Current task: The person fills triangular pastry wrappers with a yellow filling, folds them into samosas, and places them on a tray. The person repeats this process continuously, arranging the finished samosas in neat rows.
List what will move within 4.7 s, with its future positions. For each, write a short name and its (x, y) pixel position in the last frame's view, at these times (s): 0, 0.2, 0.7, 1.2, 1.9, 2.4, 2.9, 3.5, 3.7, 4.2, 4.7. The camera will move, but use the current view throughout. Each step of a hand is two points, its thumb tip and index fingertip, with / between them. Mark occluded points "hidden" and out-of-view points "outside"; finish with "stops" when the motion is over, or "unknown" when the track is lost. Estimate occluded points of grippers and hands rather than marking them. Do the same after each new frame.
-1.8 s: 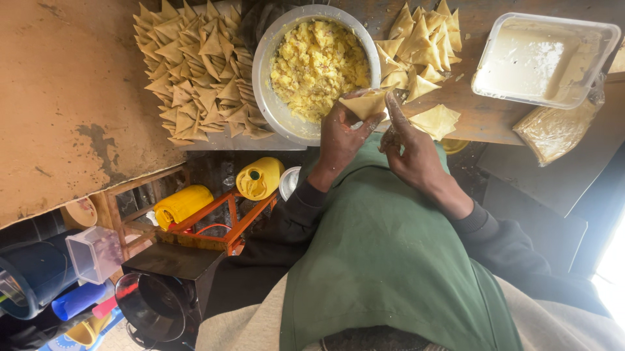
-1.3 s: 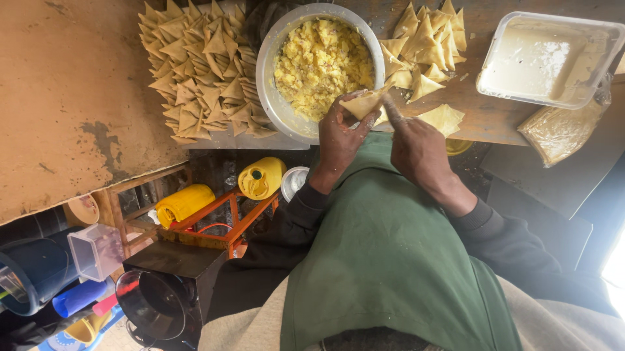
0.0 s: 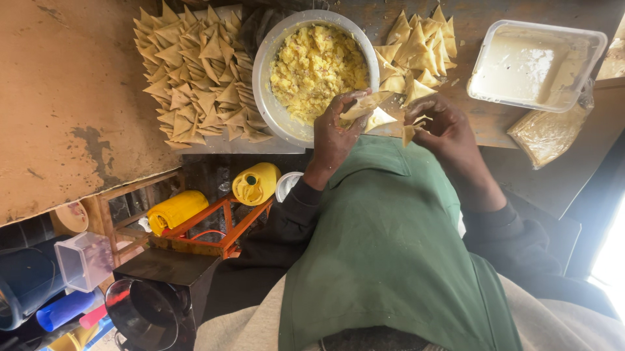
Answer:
hand-folded samosa: (365, 105) (370, 109) (390, 125) (386, 119) (387, 113) (377, 118) stops
left hand: (370, 114)/(364, 91) (379, 121)/(372, 98) (391, 143)/(392, 118) (390, 131)/(389, 110) (386, 124)/(383, 103) (391, 128)/(386, 106) (390, 126)/(387, 104) (389, 128)/(385, 103) (385, 131)/(378, 96) (385, 136)/(382, 109) (386, 136)/(382, 108)
right hand: (411, 133)/(411, 115) (415, 130)/(423, 123) (416, 125)/(420, 108) (412, 131)/(414, 113) (423, 126)/(427, 106) (402, 122)/(400, 103) (399, 113)/(405, 93) (399, 122)/(397, 107) (397, 130)/(397, 98) (403, 133)/(411, 101) (401, 140)/(412, 97)

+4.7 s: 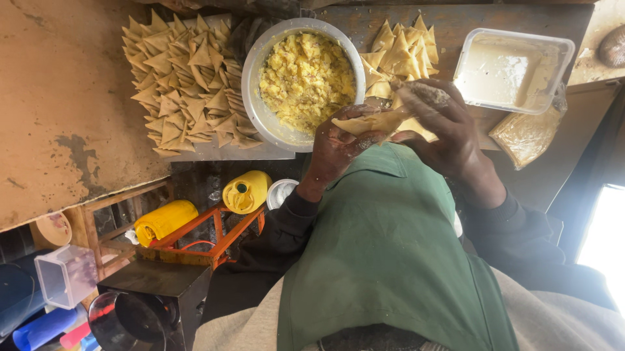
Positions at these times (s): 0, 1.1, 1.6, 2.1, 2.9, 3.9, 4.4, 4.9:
hand-folded samosa: (371, 123) (336, 116) (351, 93) (338, 108) (340, 112) (364, 97) (358, 99) (350, 107)
left hand: (378, 139)/(373, 112) (354, 123)/(344, 107) (363, 101)/(353, 77) (349, 115)/(339, 97) (348, 118)/(334, 89) (364, 108)/(354, 84) (362, 109)/(351, 85) (360, 117)/(344, 79)
right hand: (392, 141)/(402, 100) (425, 82)/(428, 62) unknown

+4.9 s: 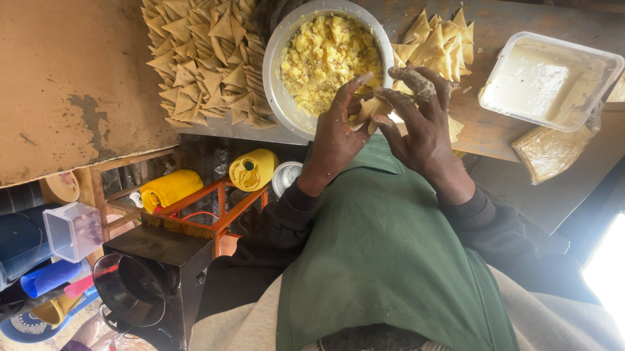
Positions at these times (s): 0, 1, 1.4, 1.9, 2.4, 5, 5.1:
hand-folded samosa: (371, 109) (341, 117) (329, 131) (387, 102) (455, 96) (507, 19) (501, 10)
left hand: (380, 122)/(369, 78) (349, 127)/(332, 104) (338, 137)/(318, 115) (386, 115)/(378, 93) (452, 109)/(451, 93) (505, 24)/(514, 9) (500, 14)/outside
right hand: (376, 117)/(381, 91) (349, 126)/(344, 106) (335, 137)/(330, 111) (387, 112)/(397, 92) (532, 88)/(532, 86) outside outside

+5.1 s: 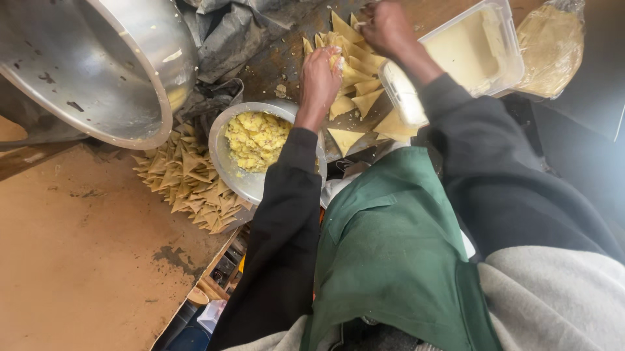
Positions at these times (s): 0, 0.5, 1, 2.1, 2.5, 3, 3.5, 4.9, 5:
hand-folded samosa: (336, 60) (330, 69) hidden (346, 82) (372, 64) (391, 22) outside hidden hidden
triangular samosa: hidden (329, 30) outside outside stops
triangular samosa: hidden hidden hidden (372, 32) outside outside stops
left hand: (337, 65)/(333, 49) (326, 60)/(324, 46) (319, 67)/(316, 60) (349, 94)/(346, 78) (360, 75)/(360, 65) (383, 36)/(380, 16) outside (351, 75)/(347, 56) (357, 68)/(357, 50)
right hand: (359, 25)/(363, 10) (333, 40)/(340, 27) outside (380, 41)/(386, 25) outside outside (544, 90)/(547, 81) outside outside

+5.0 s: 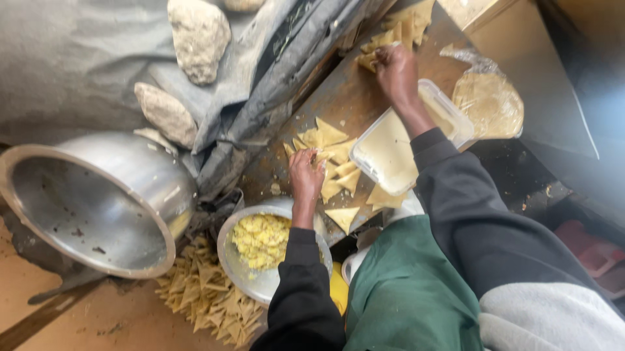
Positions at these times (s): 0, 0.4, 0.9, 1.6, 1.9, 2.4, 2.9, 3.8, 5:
triangular samosa: (317, 159) (353, 112) (362, 87) (363, 92) (363, 92) (363, 92) hidden hidden hidden
triangular samosa: hidden hidden hidden (327, 145) (346, 113) (363, 70) stops
triangular samosa: hidden hidden hidden hidden hidden (343, 108) (352, 77) (357, 77) (357, 77)
triangular samosa: hidden hidden hidden hidden hidden hidden hidden (320, 150) (336, 86)
triangular samosa: hidden hidden hidden hidden hidden hidden hidden (327, 182) (314, 101)
left hand: (322, 162)/(317, 150) (346, 117)/(353, 105) (358, 89)/(357, 69) (319, 155)/(320, 136) (326, 132)/(327, 117) (350, 107)/(341, 97) (359, 78)/(355, 72) (332, 188)/(324, 178) (322, 99)/(315, 102)
right hand: (379, 59)/(379, 50) (398, 92)/(397, 81) (383, 177)/(377, 168) (334, 143)/(334, 132) (343, 118)/(351, 101) (374, 75)/(368, 63) (411, 85)/(409, 72) (326, 156)/(325, 148) (347, 84)/(346, 72)

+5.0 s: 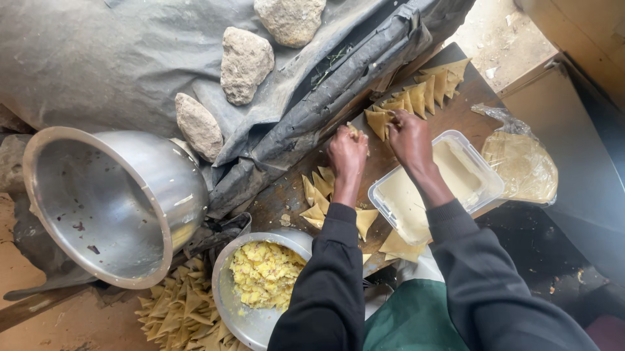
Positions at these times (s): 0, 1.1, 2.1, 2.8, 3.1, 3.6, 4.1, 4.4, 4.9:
triangular samosa: (353, 132) (378, 132) stops
triangular samosa: hidden (349, 173) (340, 172) (350, 162) (360, 128) (371, 137) stops
triangular samosa: hidden hidden (329, 188) (325, 181) (344, 163) (359, 146) (364, 143) stops
left hand: (361, 132)/(353, 134) (338, 187)/(337, 172) (326, 188)/(332, 181) (317, 182)/(323, 175) (333, 163)/(341, 155) (350, 140)/(359, 132) (341, 173)/(342, 161) (344, 194)/(333, 178) (339, 206)/(337, 192)
right hand: (392, 121)/(393, 110) (375, 231)/(370, 221) (348, 164)/(340, 151) (355, 159)/(354, 146) (375, 133)/(368, 116) (384, 127)/(385, 117) (367, 206)/(357, 193) (357, 205)/(353, 184) (358, 215)/(363, 204)

